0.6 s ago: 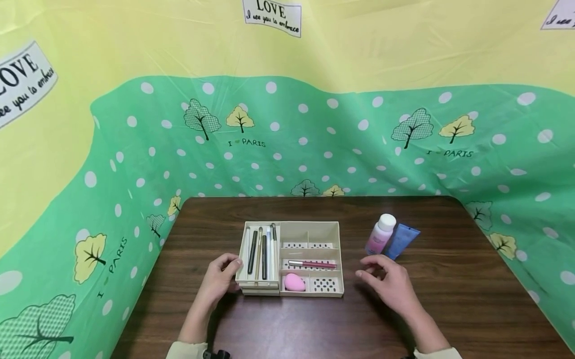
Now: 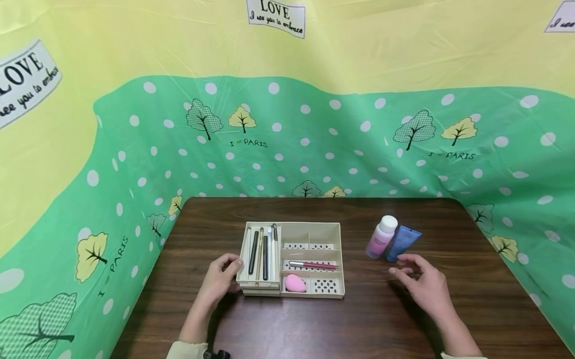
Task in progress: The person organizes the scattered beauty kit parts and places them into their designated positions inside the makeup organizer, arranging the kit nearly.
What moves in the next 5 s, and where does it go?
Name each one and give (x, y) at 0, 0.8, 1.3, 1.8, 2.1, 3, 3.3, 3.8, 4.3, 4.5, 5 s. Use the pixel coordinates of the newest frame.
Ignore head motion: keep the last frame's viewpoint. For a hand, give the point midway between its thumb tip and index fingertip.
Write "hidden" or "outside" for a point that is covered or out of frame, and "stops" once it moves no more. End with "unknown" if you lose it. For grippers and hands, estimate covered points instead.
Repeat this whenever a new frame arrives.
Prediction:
blue cosmetic tube: (403, 242) (403, 242) (404, 243) (406, 242) (402, 238) (345, 227) (326, 223) (301, 228) (295, 233) stops
right hand: (405, 265) (413, 248) (415, 251) (416, 251) (412, 248) (355, 233) (335, 226) (311, 232) (305, 240) stops

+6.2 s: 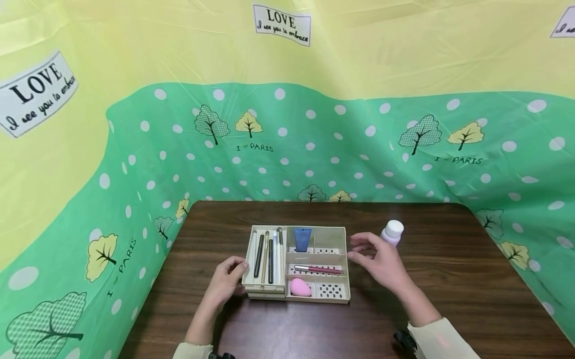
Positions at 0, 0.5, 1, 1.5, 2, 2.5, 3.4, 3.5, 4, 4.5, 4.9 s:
pink bottle with white cap: (390, 237) (390, 237) (390, 237) (387, 242) (388, 242) (387, 235) (347, 222) (342, 223) (329, 229) (326, 232) (325, 235)
right hand: (359, 248) (387, 256) (404, 254) (400, 246) (400, 245) (400, 238) (357, 227) (353, 227) (339, 233) (335, 237) (335, 241)

